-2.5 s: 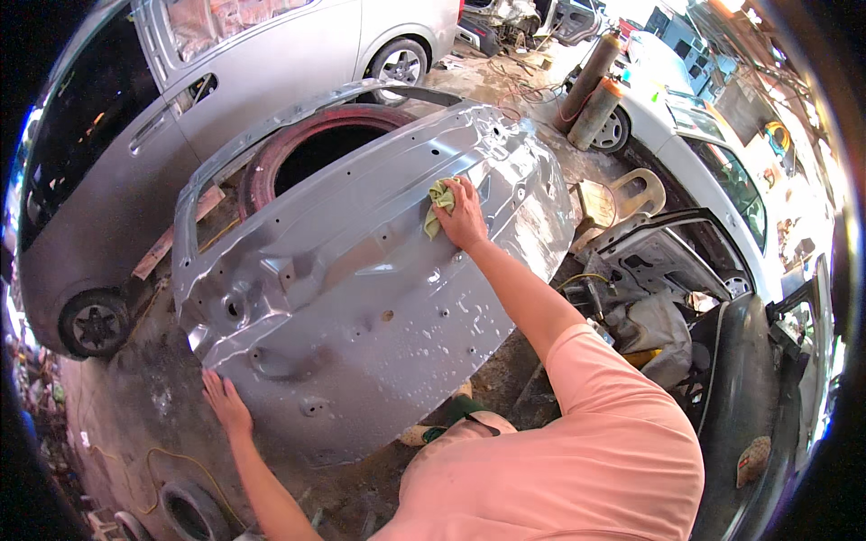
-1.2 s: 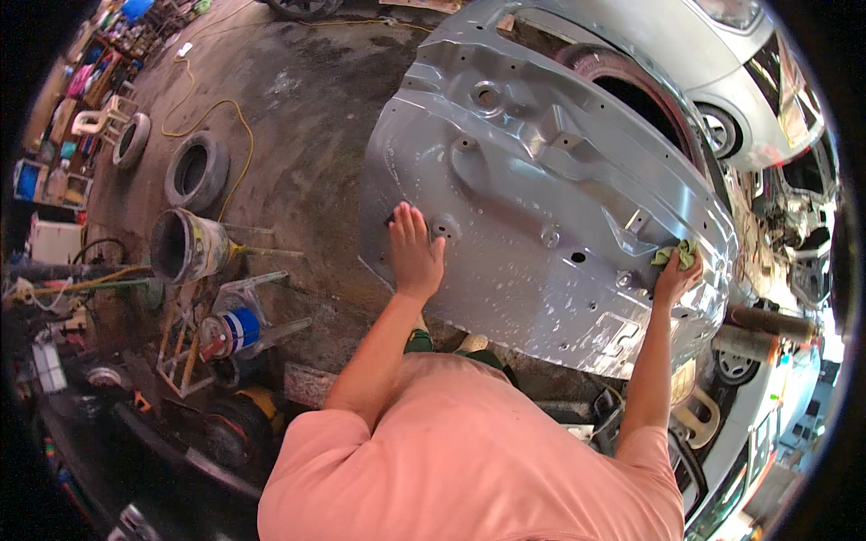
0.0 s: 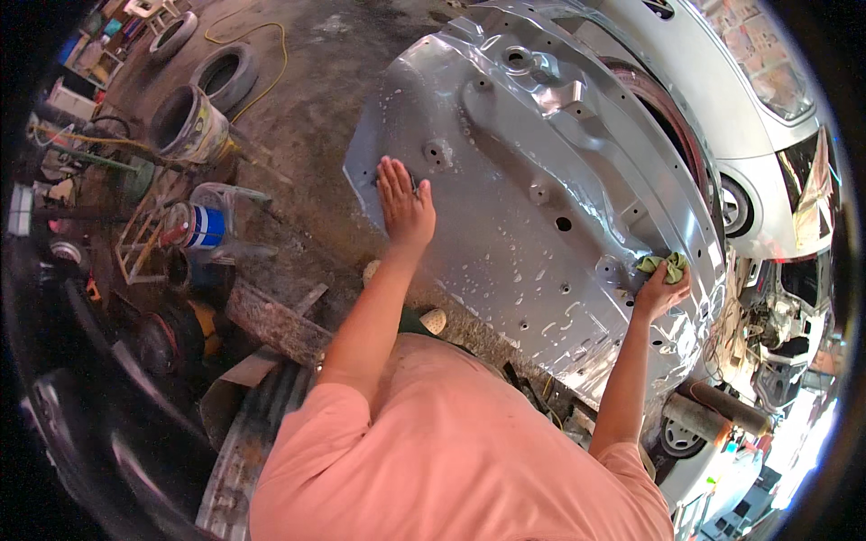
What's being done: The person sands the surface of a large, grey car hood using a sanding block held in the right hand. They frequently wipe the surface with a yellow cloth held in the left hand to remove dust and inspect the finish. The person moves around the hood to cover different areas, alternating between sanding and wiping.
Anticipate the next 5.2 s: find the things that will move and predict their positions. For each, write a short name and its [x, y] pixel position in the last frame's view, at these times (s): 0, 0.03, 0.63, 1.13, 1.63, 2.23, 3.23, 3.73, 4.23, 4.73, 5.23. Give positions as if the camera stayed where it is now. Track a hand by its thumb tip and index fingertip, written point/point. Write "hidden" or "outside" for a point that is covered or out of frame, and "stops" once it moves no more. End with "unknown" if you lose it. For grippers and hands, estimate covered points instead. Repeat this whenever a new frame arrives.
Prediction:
dark sandpaper piece: [410, 183] [409, 180] [421, 119] [441, 139] [432, 149] [454, 145] [419, 194] [394, 193] [366, 177] [370, 180] [359, 180]
left hand: [430, 180]/[400, 155] [431, 175]/[402, 149] [431, 160]/[443, 127] [441, 176]/[457, 148] [438, 158]/[430, 142] [449, 167]/[456, 148] [446, 217]/[427, 183] [419, 207]/[389, 188] [389, 187]/[371, 173] [394, 194]/[372, 178] [404, 201]/[372, 179]

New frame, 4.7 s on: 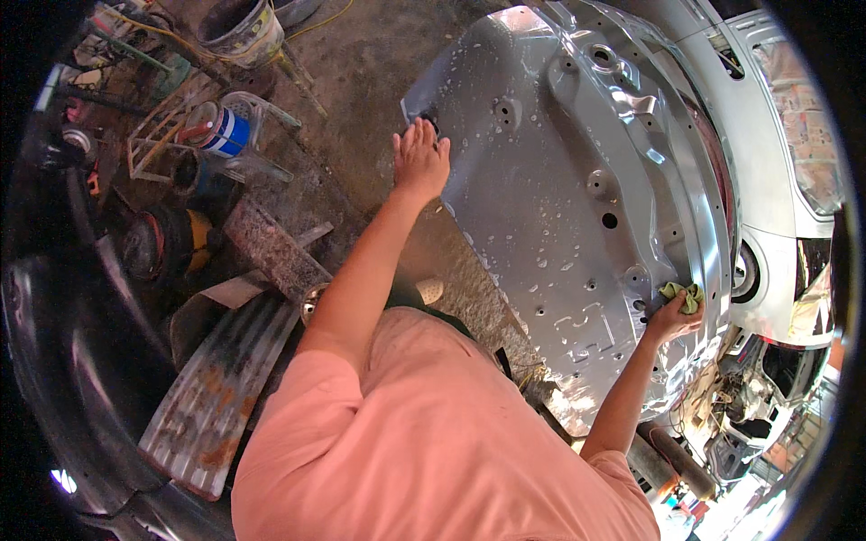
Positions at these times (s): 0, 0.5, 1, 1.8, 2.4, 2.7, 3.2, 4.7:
yellow-green cloth: [682, 296] [681, 293] [681, 295] [681, 294] [680, 207] [660, 147] [662, 145] [634, 214]
dark sandpaper piece: [425, 123] [415, 120] [426, 130] [422, 129] [465, 192] [449, 122] [487, 137] hidden
left hand: [446, 144]/[427, 123] [453, 154]/[428, 123] [465, 166]/[439, 135] [455, 158]/[431, 128] [462, 187]/[464, 189] [446, 112]/[459, 123] [488, 124]/[489, 148] [613, 194]/[644, 227]
right hand: [682, 290]/[701, 302] [683, 288]/[702, 299] [683, 290]/[703, 301] [682, 288]/[702, 298] [666, 204]/[698, 209] [595, 145]/[639, 151] [493, 119]/[509, 115] [483, 50]/[470, 80]

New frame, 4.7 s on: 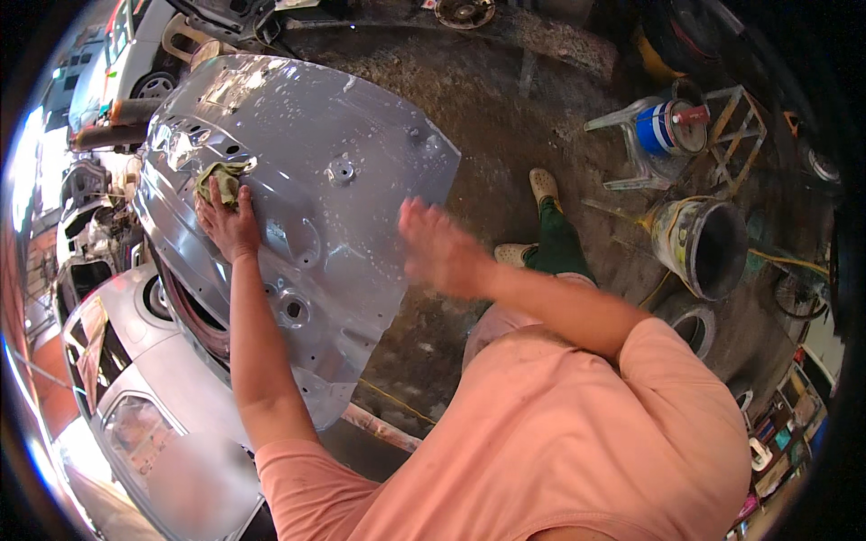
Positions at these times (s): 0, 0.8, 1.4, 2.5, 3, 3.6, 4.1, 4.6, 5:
yellow-green cloth: [221, 183] [219, 180] hidden [212, 183] [212, 184] [187, 185] [181, 176] [181, 176] [221, 146]
dark sandpaper piece: hidden hidden hidden hidden hidden [283, 55] [276, 57] [315, 59] [300, 72]
right hand: [410, 260]/[405, 214] [395, 140]/[417, 110] [384, 151]/[395, 116] [348, 140]/[323, 114] [362, 130]/[338, 108] [275, 52]/[280, 60] [265, 60]/[269, 65] [300, 66]/[306, 69] [293, 82]/[301, 74]

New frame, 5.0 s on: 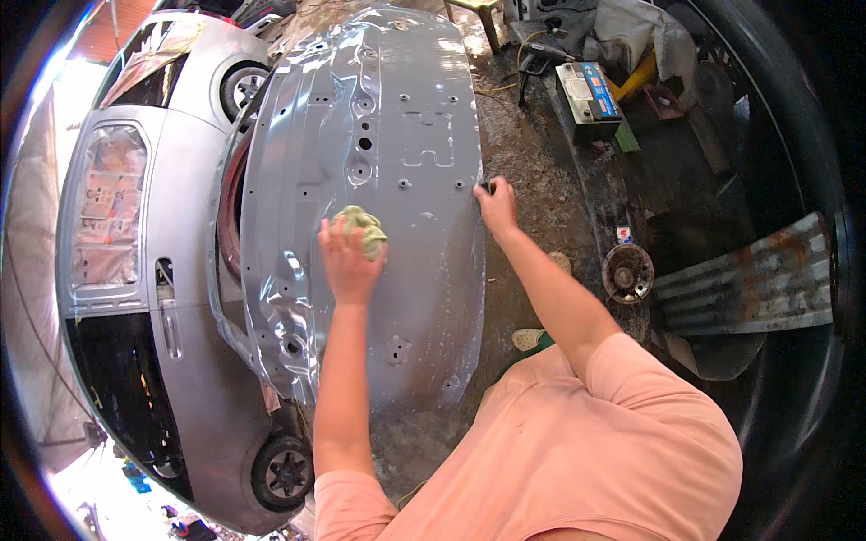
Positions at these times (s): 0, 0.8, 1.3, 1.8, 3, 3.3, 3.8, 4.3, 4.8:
yellow-green cloth: [360, 230] [440, 183] [333, 194] [335, 193] [337, 191] [337, 186] stops
dark sandpaper piece: [489, 189] [474, 192] [477, 204] [486, 247] [496, 266] [493, 178] [480, 93] [469, 101] [475, 121]
left hand: [384, 243]/[354, 226] [440, 198]/[434, 176] [344, 214]/[310, 186] [352, 215]/[312, 187] [355, 207]/[316, 181] [354, 208]/[316, 181] [350, 211]/[311, 187] stops
right hand: [475, 191]/[489, 189] [461, 188]/[476, 185] [461, 199]/[476, 195] [471, 239]/[484, 232] [482, 261]/[491, 263] [477, 177]/[485, 182] [468, 93]/[474, 98] [457, 106]/[472, 104] [461, 116]/[473, 112]

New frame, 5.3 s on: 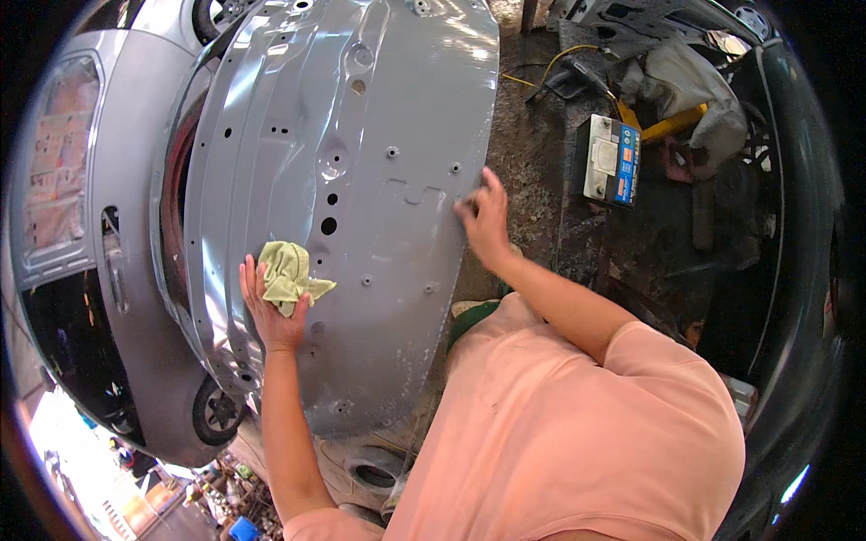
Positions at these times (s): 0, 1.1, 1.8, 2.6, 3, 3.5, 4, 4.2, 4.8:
yellow-green cloth: [290, 275] [291, 266] [292, 264] [294, 259] [292, 255] stops
dark sandpaper piece: [470, 207] [389, 258] [398, 261] [419, 282] [451, 240] [452, 254] [435, 252] [455, 264] [443, 285]
left hand: [308, 293]/[261, 263] [310, 278]/[263, 256] [310, 275]/[263, 255] [312, 269]/[262, 247] stops
right hand: [458, 199]/[471, 194] [386, 266]/[395, 255] [386, 265]/[400, 254] [410, 279]/[426, 269] [435, 248]/[447, 234] [444, 264]/[454, 250] [429, 258]/[438, 246] [444, 266]/[456, 256] [439, 284]/[451, 273]

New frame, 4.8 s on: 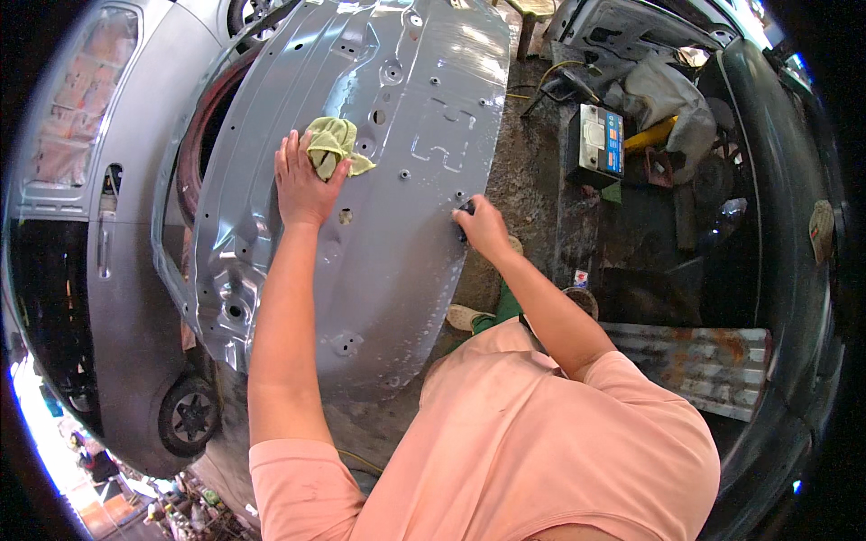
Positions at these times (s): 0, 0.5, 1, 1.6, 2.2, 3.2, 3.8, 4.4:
dark sandpaper piece: [465, 212] [461, 198] [449, 170] [452, 218] [471, 219] [407, 210] [383, 181] [421, 200]
right hand: [462, 208]/[473, 203] [472, 214]/[467, 193] [465, 182]/[465, 174] [468, 225]/[460, 203] [491, 217]/[464, 199] [429, 209]/[410, 188] [401, 195]/[397, 168] [440, 199]/[410, 181]

